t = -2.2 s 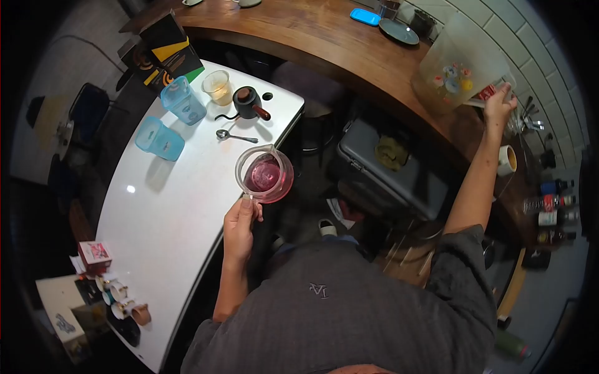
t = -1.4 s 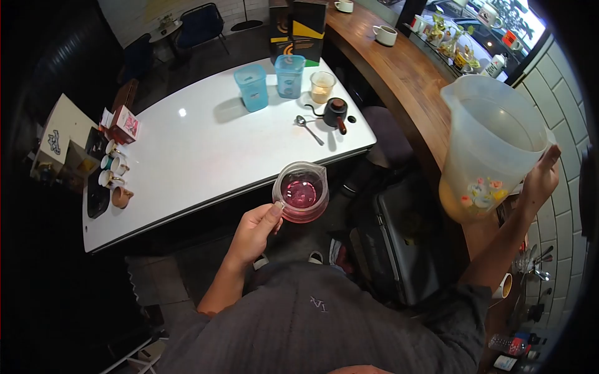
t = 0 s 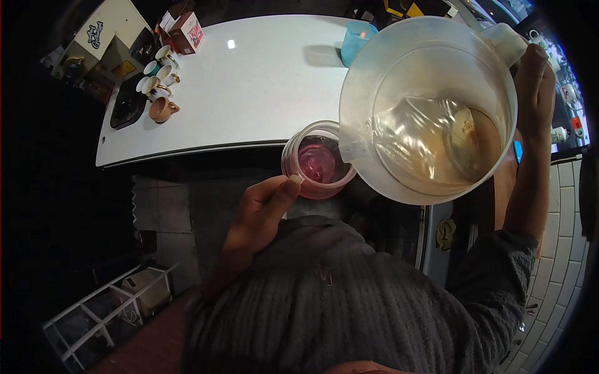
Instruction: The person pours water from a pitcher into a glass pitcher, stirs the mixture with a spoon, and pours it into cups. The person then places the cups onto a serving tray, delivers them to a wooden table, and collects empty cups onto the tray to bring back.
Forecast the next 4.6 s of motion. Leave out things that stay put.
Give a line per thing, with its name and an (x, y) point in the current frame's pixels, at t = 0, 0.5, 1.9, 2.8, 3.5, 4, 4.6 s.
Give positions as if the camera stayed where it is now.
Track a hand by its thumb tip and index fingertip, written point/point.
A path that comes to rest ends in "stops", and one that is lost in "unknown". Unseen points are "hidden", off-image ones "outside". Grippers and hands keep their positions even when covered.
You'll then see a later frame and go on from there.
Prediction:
small glass pitcher: (318, 161) (327, 163) (332, 160) (338, 158) (341, 157) (348, 158) (355, 159)
large translucent plastic pitcher with flower print: (429, 112) (428, 115) (424, 113) (428, 115) (435, 121) (440, 126) (447, 130)
left hand: (292, 178)/(290, 206) (303, 179)/(303, 205) (314, 177)/(323, 189) (315, 168)/(311, 195) (318, 167)/(311, 195) (324, 168)/(315, 194) (333, 167)/(322, 195)
right hand: (538, 53)/(513, 71) (529, 48)/(491, 41) (506, 51)/(484, 43) (508, 56)/(487, 47) (515, 67)/(494, 58) (525, 76)/(502, 66) (533, 84)/(513, 92)

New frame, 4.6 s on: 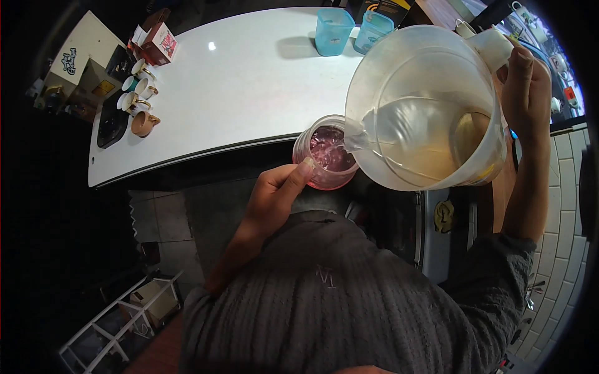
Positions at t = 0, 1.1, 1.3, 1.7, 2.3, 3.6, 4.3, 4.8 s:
small glass pitcher: (326, 152) (345, 157) (350, 159) (360, 165) (372, 170) (400, 175) (388, 176) (360, 183)
large translucent plastic pitcher with flower print: (426, 109) (443, 122) (449, 128) (458, 141) (466, 161) (482, 180) (478, 171) (461, 161)
left hand: (302, 164)/(295, 194) (321, 166)/(311, 197) (325, 168)/(313, 198) (335, 171)/(320, 200) (349, 174)/(333, 202) (379, 175)/(362, 201) (364, 178)/(347, 205) (336, 189)/(322, 217)
right hand: (519, 47)/(497, 60) (539, 77)/(519, 91) (544, 87)/(524, 101) (553, 108)/(531, 114) (564, 139)/(539, 125) (569, 173)/(548, 161) (572, 160)/(548, 139) (566, 137)/(541, 134)

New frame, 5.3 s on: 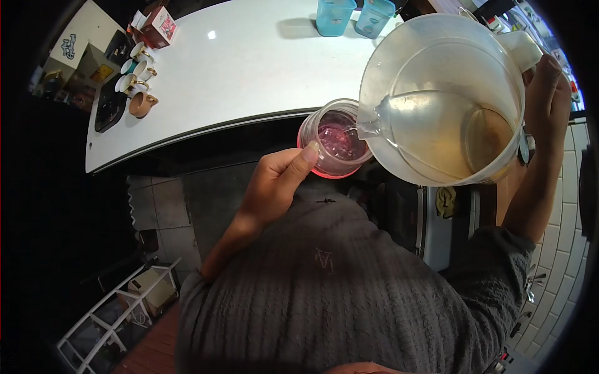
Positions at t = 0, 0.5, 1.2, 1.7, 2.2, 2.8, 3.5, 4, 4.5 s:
small glass pitcher: (335, 139) (320, 127) (321, 128) (329, 130) (335, 130) (342, 131) (357, 135) (365, 140) (368, 146)
large translucent plastic pitcher with flower print: (442, 101) (427, 80) (434, 86) (443, 93) (446, 96) (451, 100) (461, 108) (467, 117) (471, 123)
left hand: (306, 148)/(297, 181) (290, 138)/(284, 173) (292, 138)/(283, 174) (299, 138)/(288, 174) (304, 138)/(293, 172) (312, 138)/(298, 173) (327, 141)/(311, 176) (334, 145)/(319, 179) (338, 151)/(323, 183)

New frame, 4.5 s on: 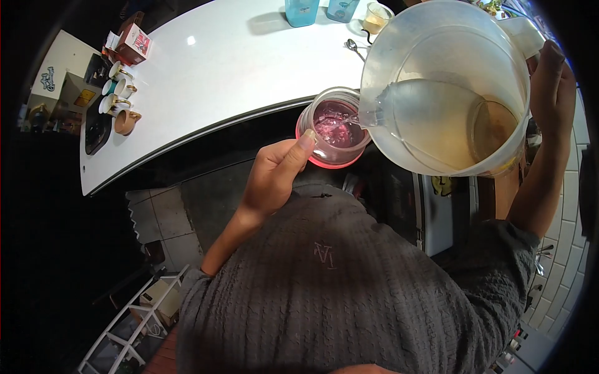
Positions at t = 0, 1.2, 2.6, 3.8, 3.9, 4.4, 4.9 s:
small glass pitcher: (333, 128) (337, 135) (403, 114) (456, 138) (451, 148) (447, 243) (432, 295)
large translucent plastic pitcher with flower print: (445, 89) (451, 95) (510, 125) (519, 148) stops
left hand: (301, 139)/(292, 173) (307, 141)/(296, 178) (367, 111)/(349, 143) (429, 125)/(409, 141) (426, 134)/(405, 146) (433, 218)/(413, 222) (422, 276)/(399, 283)

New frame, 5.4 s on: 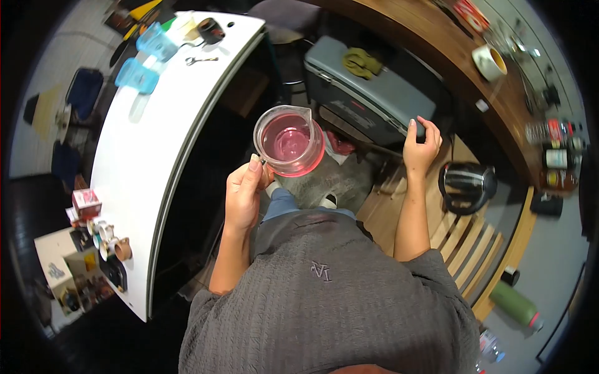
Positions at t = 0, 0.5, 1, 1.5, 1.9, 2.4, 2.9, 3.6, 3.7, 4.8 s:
small glass pitcher: (289, 141) (142, 145) (139, 141) (143, 122) (143, 122) (140, 126) stops
metal spoon: (200, 61) (200, 61) (205, 60) (171, 47) (137, 90) (137, 119) (140, 125) (137, 120) (134, 124) (139, 126)
left hand: (249, 159)/(254, 188) (138, 165)/(150, 180) (139, 159)/(148, 168) (141, 140)/(149, 151) (139, 140)/(150, 146) (135, 150)/(149, 146) (135, 158)/(148, 156) (137, 153)/(146, 153) stops
right hand: (412, 122)/(420, 118) (235, 67)/(242, 61) (216, 63)/(226, 59) (183, 42)/(185, 43) (141, 70)/(140, 75) (138, 113)/(134, 114) (136, 119)/(135, 119) stops

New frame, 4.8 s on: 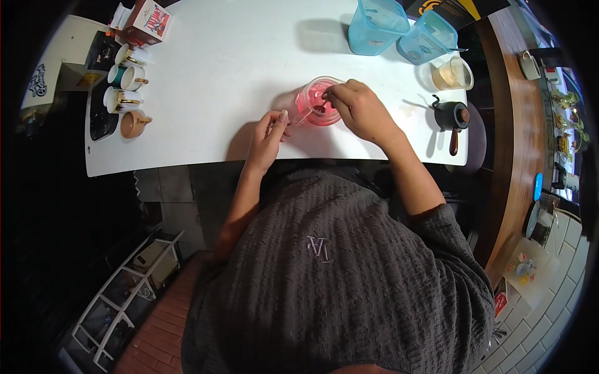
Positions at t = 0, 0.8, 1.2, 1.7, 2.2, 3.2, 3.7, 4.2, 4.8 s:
small glass pitcher: (320, 102) (323, 101) (330, 100) (335, 99) (333, 98) (325, 94) (347, 100) (347, 99) (312, 105)
metal spoon: (322, 105) (336, 107) (414, 117) (422, 119) (421, 118) (419, 123) stops
left hand: (282, 114)/(290, 123) (294, 115)/(296, 119) (304, 113)/(307, 116) (308, 108)/(306, 113) (293, 112)/(295, 116) (216, 130)/(224, 135) (240, 124)/(247, 129) (241, 138)/(251, 142) (237, 170)/(247, 170)
right hand: (335, 100)/(331, 95) (360, 124)/(359, 114) (432, 140)/(430, 133) (430, 142)/(428, 140) (422, 140)/(424, 141) (324, 121)/(331, 132) (367, 113)/(370, 106) (370, 89)/(372, 77) (333, 86)/(327, 67)

